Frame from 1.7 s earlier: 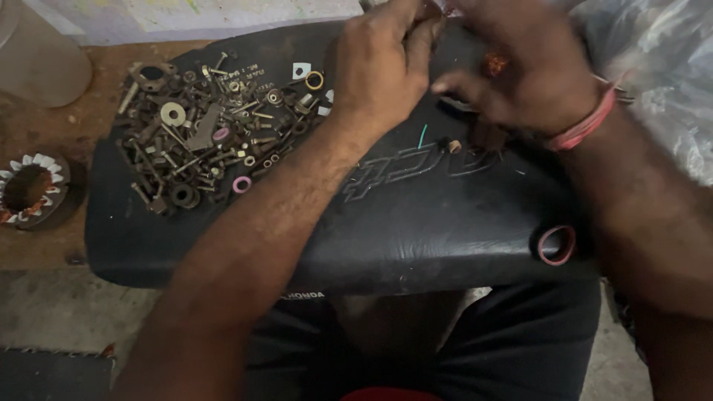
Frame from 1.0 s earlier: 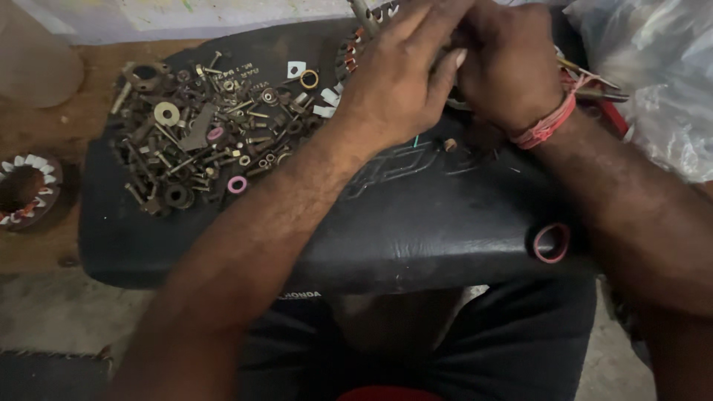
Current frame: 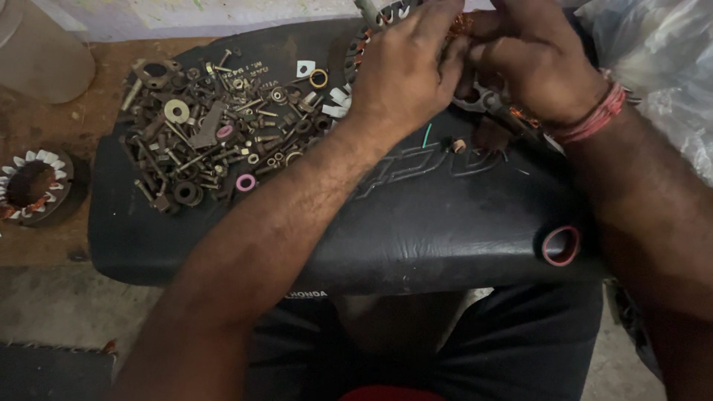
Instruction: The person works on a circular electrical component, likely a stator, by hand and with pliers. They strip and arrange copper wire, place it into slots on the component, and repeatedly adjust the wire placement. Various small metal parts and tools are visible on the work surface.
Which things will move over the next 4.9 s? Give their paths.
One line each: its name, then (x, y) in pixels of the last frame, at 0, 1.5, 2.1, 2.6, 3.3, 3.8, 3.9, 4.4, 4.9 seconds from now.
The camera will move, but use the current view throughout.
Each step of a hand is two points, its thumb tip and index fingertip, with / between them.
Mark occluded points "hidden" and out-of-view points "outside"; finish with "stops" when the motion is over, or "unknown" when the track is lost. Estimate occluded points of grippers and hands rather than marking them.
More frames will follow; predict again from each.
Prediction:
round stator with metal shaft and copper windings: (388, 45) (388, 45) (409, 39) stops
left hand: (460, 44)/outside outside (404, 12)/(391, 14) (409, 13)/(396, 19) stops
right hand: (490, 57)/outside (474, 41)/(469, 42) (469, 25)/(460, 49) (482, 32)/(461, 48) (477, 48)/(478, 33) (462, 48)/(463, 55) (480, 14)/(478, 24) (480, 3)/(461, 18) (444, 83)/(448, 68)

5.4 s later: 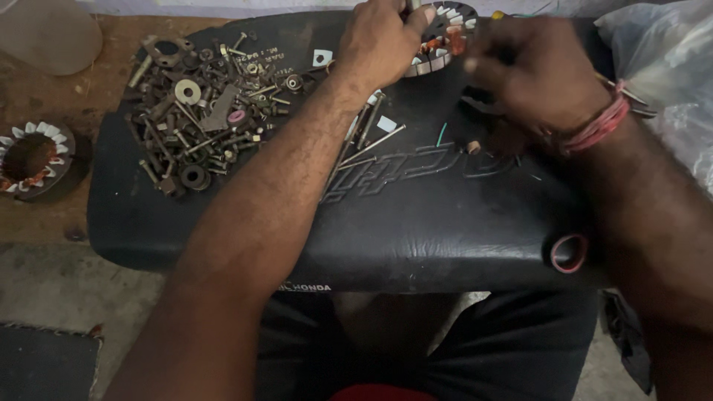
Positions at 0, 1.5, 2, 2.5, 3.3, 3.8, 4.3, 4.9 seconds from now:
right hand: (472, 66)/(475, 60) (509, 27)/(517, 12) (504, 78)/(502, 82) unknown

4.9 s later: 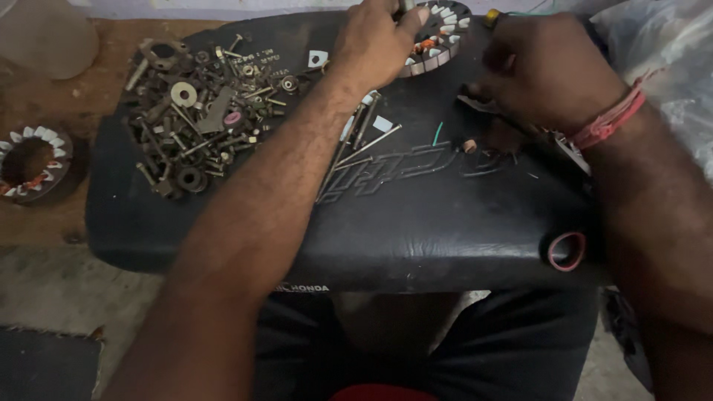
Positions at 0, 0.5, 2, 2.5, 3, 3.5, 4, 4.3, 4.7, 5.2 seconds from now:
right hand: (478, 83)/(495, 59) (512, 26)/(510, 27) outside (480, 89)/(480, 91) (530, 19)/(524, 10) (528, 48)/(532, 42) (515, 30)/(512, 14) (478, 93)/(487, 75) (524, 8)/(510, 9) outside

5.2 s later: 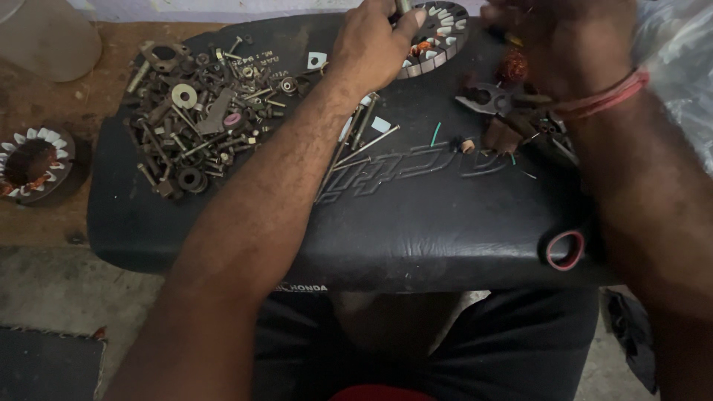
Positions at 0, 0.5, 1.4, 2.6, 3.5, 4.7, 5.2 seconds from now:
right hand: outside outside/(525, 3) (489, 24)/(501, 24) (518, 62)/(515, 81) (457, 99)/(462, 74) (499, 63)/(518, 53) (489, 54)/(476, 58)

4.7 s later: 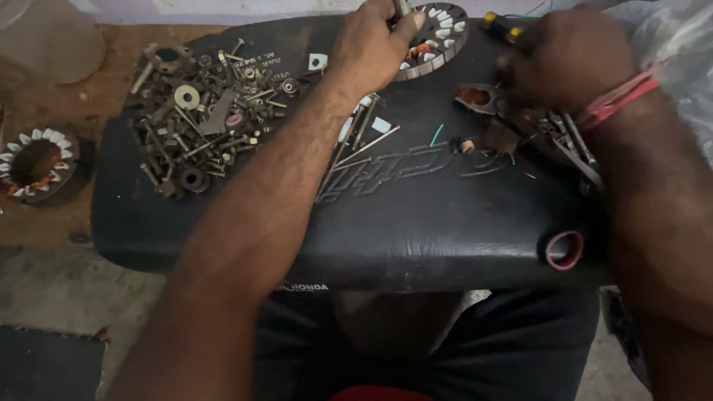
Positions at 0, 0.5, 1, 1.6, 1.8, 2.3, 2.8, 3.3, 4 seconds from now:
right hand: (499, 63)/(518, 52) (487, 53)/(475, 57) (491, 60)/(494, 37) (459, 107)/(458, 113) (505, 20)/(503, 22) (522, 20)/(518, 26) (466, 58)/(485, 46) (480, 58)/(483, 53) (486, 117)/(483, 125)

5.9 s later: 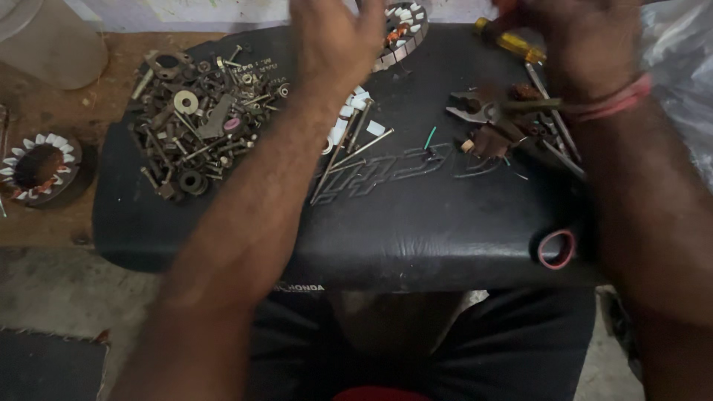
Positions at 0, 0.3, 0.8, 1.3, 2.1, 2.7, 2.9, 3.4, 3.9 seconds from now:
round stator with metal shaft and copper windings: (390, 36) (370, 43) stops
tangled ball of copper wire: (507, 6) (479, 50) (477, 50) (463, 34) (438, 38) (438, 35) (441, 39) (411, 20) (423, 23)
left hand: outside (489, 79)/(493, 5) (474, 87)/outside (482, 58)/outside (472, 46)/(467, 23) (460, 36)/(453, 14) (459, 42)/(454, 26) (441, 11)/(439, 12) (433, 33)/(430, 21)
right hand: outside (492, 22)/(491, 8) (499, 69)/(473, 17) (497, 74)/outside (493, 85)/(445, 20) (490, 37)/(480, 26) (491, 36)/(489, 25) (443, 122)/(439, 96) (477, 35)/(479, 19)

